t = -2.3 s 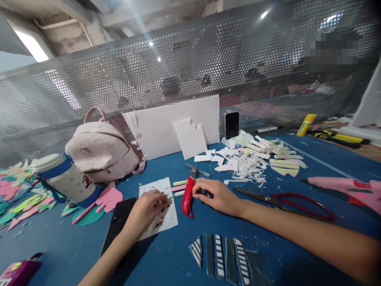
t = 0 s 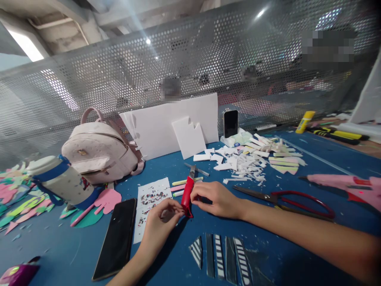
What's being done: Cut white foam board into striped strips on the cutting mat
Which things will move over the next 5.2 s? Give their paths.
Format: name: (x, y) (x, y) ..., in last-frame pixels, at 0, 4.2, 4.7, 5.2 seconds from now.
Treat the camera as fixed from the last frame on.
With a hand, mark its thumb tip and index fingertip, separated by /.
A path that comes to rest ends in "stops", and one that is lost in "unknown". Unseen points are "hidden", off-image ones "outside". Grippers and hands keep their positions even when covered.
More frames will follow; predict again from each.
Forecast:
right hand: (194, 203)/(193, 205) (108, 258)/(106, 204) (109, 257)/(106, 205) (104, 201)/(107, 193)

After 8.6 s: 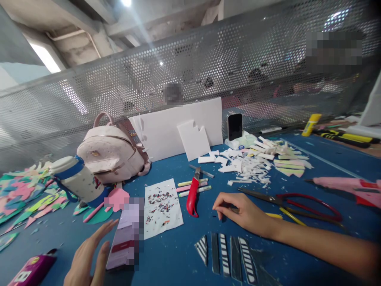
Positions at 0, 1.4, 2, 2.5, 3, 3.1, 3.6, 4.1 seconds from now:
left hand: (109, 242)/(114, 223) (157, 207)/(161, 212) (164, 207)/(168, 210) (200, 224)/(207, 225) (199, 225)/(199, 221) stops
right hand: (216, 208)/(217, 213) (217, 209)/(218, 215) (217, 209)/(219, 215) (216, 211)/(219, 218) (217, 217)/(219, 222) (217, 216)/(219, 222) stops

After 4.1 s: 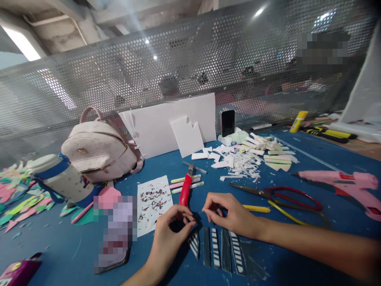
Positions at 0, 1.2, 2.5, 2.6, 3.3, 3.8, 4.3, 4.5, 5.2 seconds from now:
left hand: (192, 222)/(193, 218) (199, 225)/(194, 215) (186, 264)/(183, 260) (190, 280)/(188, 276) (184, 221)/(186, 226) (111, 200)/(117, 190) (116, 214)/(122, 203) (112, 213)/(119, 202) (110, 214)/(118, 210)
right hand: (206, 211)/(209, 216) (205, 224)/(201, 225) (207, 200)/(209, 203) (208, 199)/(208, 201) (208, 219)/(198, 218) (208, 211)/(199, 214) (209, 211)/(200, 215) stops

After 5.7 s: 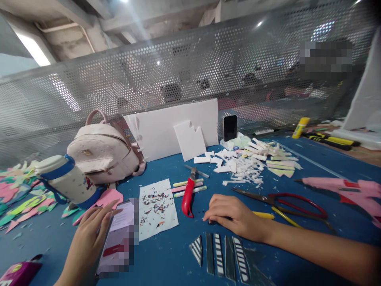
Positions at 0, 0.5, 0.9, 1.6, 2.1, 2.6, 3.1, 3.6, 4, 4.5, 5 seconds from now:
left hand: (112, 217)/(119, 212) (109, 219)/(118, 211) (116, 228)/(128, 210) (138, 223)/(143, 214) (151, 205)/(155, 208) (155, 208)/(157, 210) (150, 205)/(154, 207) (156, 208)/(159, 210) (156, 208)/(159, 212) (158, 208)/(159, 213) (154, 204)/(158, 207)

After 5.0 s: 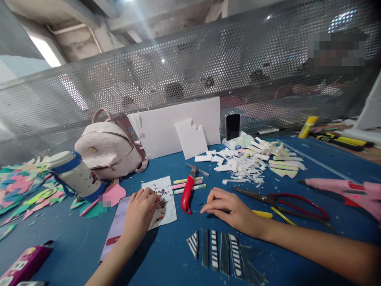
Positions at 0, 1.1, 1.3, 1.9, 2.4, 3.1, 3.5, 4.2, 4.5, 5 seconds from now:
left hand: (155, 200)/(158, 202) (158, 203)/(160, 205) (158, 202)/(159, 206) (154, 201)/(156, 205) (156, 200)/(158, 202) (196, 209)/(196, 201) (194, 205)/(196, 201) (197, 208)/(199, 212) (196, 207)/(198, 211) (198, 209)/(200, 214)
right hand: (210, 209)/(201, 213) (210, 209)/(201, 213) (210, 208)/(201, 212) (211, 203)/(201, 206) (207, 205)/(200, 207) (205, 199)/(200, 199) (199, 204)/(196, 208) (200, 208)/(200, 209) (203, 206)/(202, 207) (200, 211)/(201, 211)

